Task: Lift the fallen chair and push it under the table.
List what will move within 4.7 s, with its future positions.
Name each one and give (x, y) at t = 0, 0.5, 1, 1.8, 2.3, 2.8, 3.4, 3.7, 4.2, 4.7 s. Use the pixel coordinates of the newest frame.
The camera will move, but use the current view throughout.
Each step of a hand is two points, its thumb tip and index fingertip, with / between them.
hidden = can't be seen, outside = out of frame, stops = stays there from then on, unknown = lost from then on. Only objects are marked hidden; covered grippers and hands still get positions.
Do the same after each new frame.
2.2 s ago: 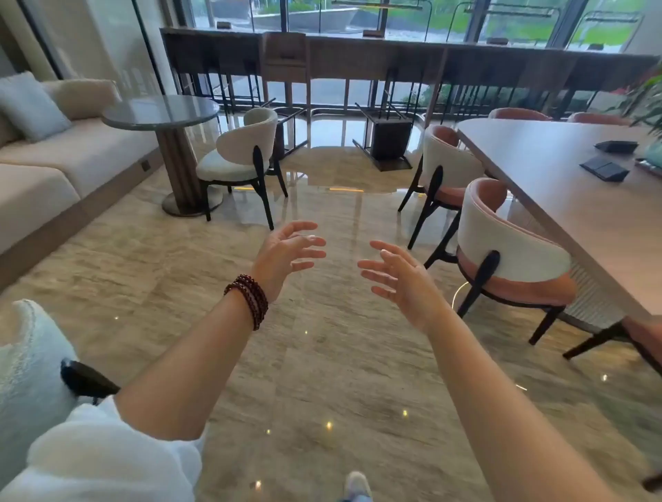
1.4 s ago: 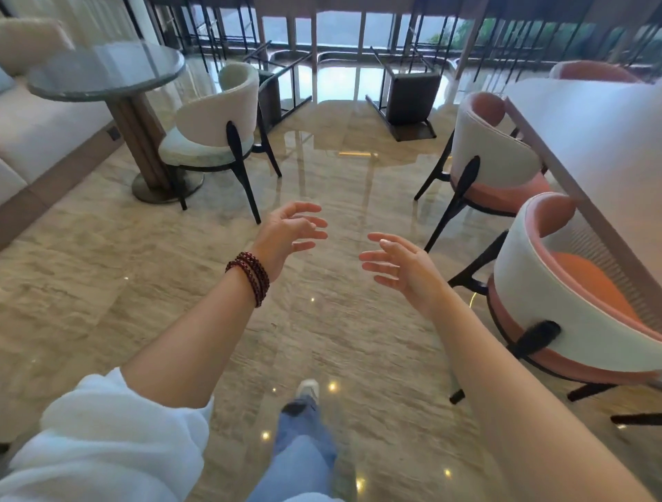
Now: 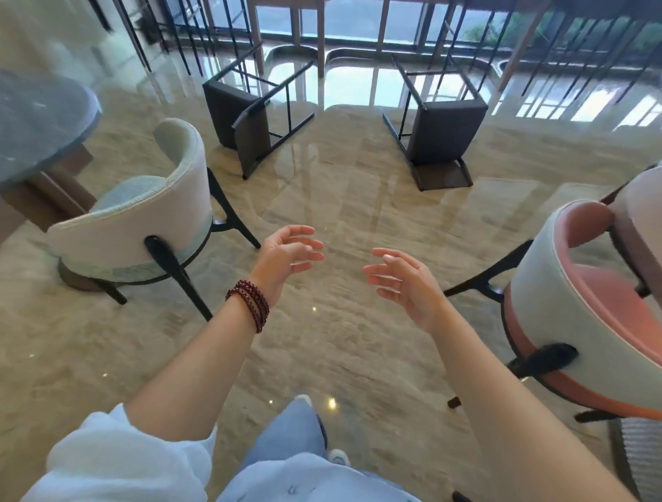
dark brown bar stool with black legs: (238, 114) (238, 114) (238, 114) (238, 114) (238, 114) (238, 112) (239, 109) (236, 95) (241, 74) (249, 51)
left hand: (309, 247)/(315, 232) (286, 140)/(288, 132) (271, 80)/(273, 74) (232, 50)/(234, 43) (216, 69)/(215, 64) (229, 134)/(226, 129) (239, 133)/(234, 132) (241, 124)/(233, 129) (233, 92)/(234, 98) (247, 32)/(245, 37)
right hand: (382, 258)/(370, 253) (336, 143)/(328, 144) (313, 79)/(306, 80) (253, 33)/(248, 35) (226, 56)/(222, 57) (233, 129)/(226, 129) (231, 128)/(231, 131) (227, 101)/(228, 102) (235, 63)/(234, 66) (258, 6)/(257, 8)

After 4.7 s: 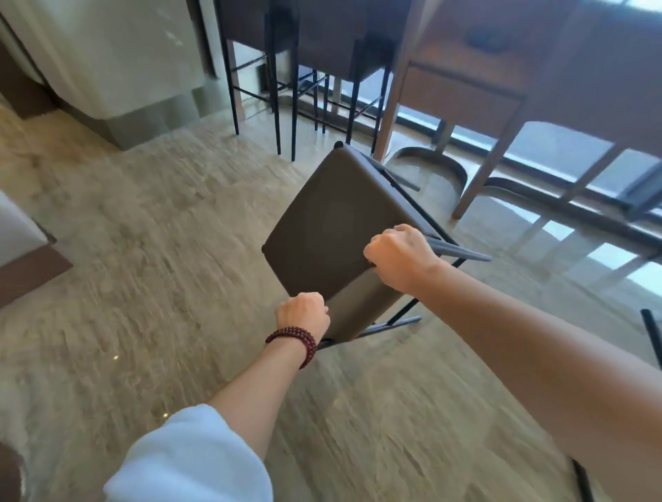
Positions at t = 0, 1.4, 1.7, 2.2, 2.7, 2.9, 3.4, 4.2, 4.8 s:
dark brown bar stool with black legs: (338, 236) (431, 170) (453, 166) (509, 178) (559, 191) (578, 196) (599, 208) (608, 205) (611, 193)
left hand: (321, 299)/(315, 302) (489, 145)/(484, 145) (526, 131)/(514, 131) (540, 156)/(529, 160) (582, 154)/(588, 150) (597, 156)/(605, 153) (626, 174)/(628, 164) (650, 145)/(612, 179) (639, 147)/(615, 152)
right hand: (379, 260)/(374, 259) (564, 112)/(550, 119) (575, 120)/(578, 118) (631, 147)/(638, 140) outside outside outside outside outside

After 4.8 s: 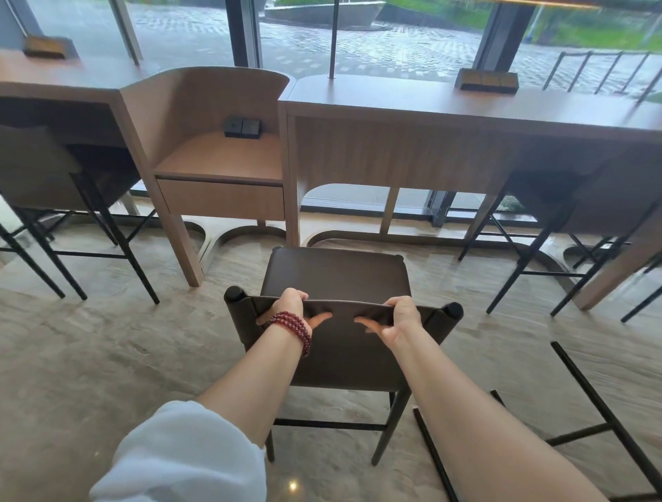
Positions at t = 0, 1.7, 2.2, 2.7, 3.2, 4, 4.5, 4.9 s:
dark brown bar stool with black legs: (339, 316) (371, 199) (363, 206) (362, 204) (356, 209) stops
left hand: (314, 296)/(305, 296) (355, 143)/(351, 139) (346, 169)/(344, 165) (347, 155)/(345, 154) (365, 152)/(363, 160) (372, 195)/(378, 194) (493, 338)/(506, 328) outside
right hand: (378, 311)/(380, 302) (398, 149)/(400, 143) (386, 177)/(389, 171) (388, 166)/(388, 169) (396, 161)/(391, 169) (424, 214)/(415, 211) (581, 400)/(557, 379) outside

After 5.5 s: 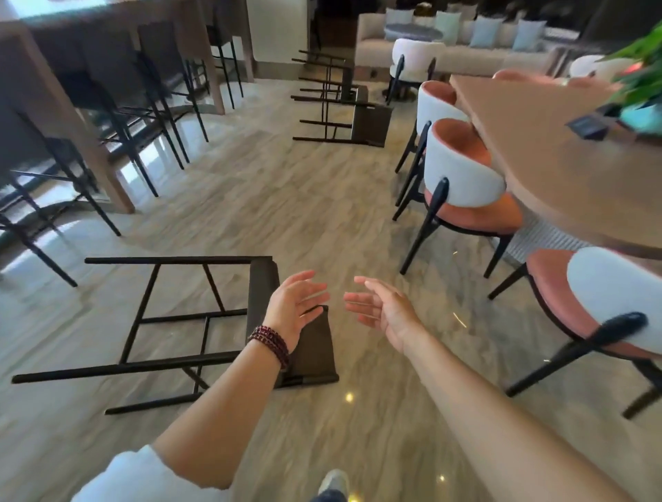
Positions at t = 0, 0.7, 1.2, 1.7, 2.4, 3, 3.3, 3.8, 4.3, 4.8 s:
dark brown bar stool with black legs: (261, 316) (261, 316) (261, 316) (261, 316) (251, 327) (243, 329) (234, 322) (177, 296) (110, 271) (49, 250)
left hand: (311, 284)/(317, 272) (359, 224)/(359, 221) (348, 266)/(346, 263) (326, 332)/(325, 331) (329, 348)/(321, 344) (333, 360)/(321, 337) (325, 355)/(314, 334) (267, 329)/(258, 307) (183, 290)/(177, 267) (85, 269)/(79, 252)
right hand: (366, 282)/(353, 279) (387, 224)/(378, 225) (369, 253)/(364, 256) (340, 321)/(337, 322) (330, 335)/(328, 337) (330, 328)/(326, 333) (323, 323)/(319, 331) (274, 289)/(271, 300) (195, 259)/(189, 261) (142, 227)/(113, 227)

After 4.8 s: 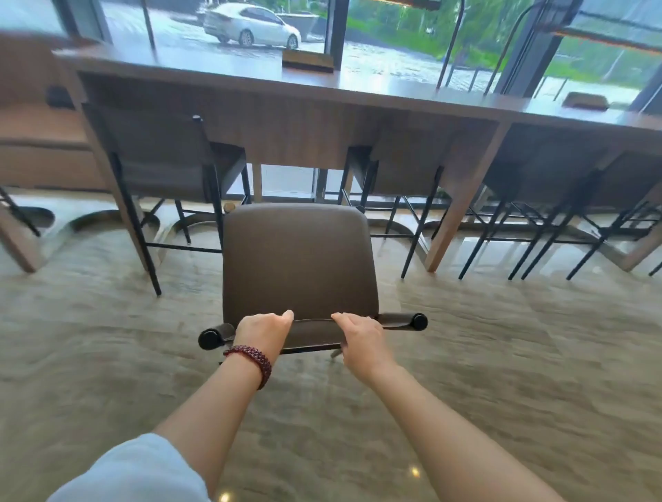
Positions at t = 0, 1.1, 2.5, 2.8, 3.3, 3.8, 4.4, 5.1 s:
dark brown bar stool with black legs: (302, 274) (293, 221) (295, 202) (295, 193) (296, 190) (295, 181) (296, 186) (296, 179)
left hand: (260, 328)/(286, 307) (264, 199)/(277, 190) (261, 130)/(265, 132) (265, 119)/(268, 121) (264, 114)/(267, 117) (266, 127)/(271, 131) (270, 135)/(275, 137) (267, 129)/(275, 129)
right hand: (347, 341)/(333, 313) (324, 199)/(314, 194) (319, 134)/(317, 135) (318, 126)/(317, 128) (317, 123)/(317, 123) (320, 135)/(316, 139) (322, 142)/(318, 145) (329, 149)/(320, 139)

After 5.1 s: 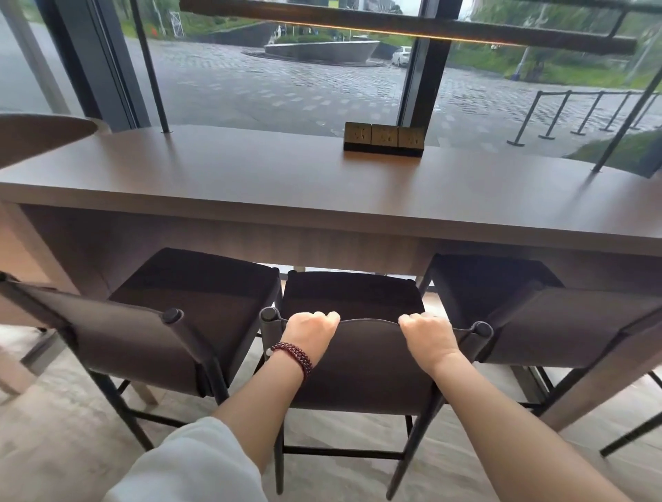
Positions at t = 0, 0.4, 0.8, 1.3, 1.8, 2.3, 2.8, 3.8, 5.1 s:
dark brown bar stool with black legs: (354, 347) (353, 352) (351, 365) (357, 363) (357, 363) (357, 363) hidden hidden hidden
left hand: (306, 333)/(323, 325) (307, 336)/(323, 330) (299, 386)/(316, 366) (383, 374)/(379, 334) outside/(634, 437) outside unknown
right hand: (433, 372)/(417, 353) (423, 366)/(411, 354) (431, 409)/(416, 371) (427, 379)/(433, 338) outside unknown

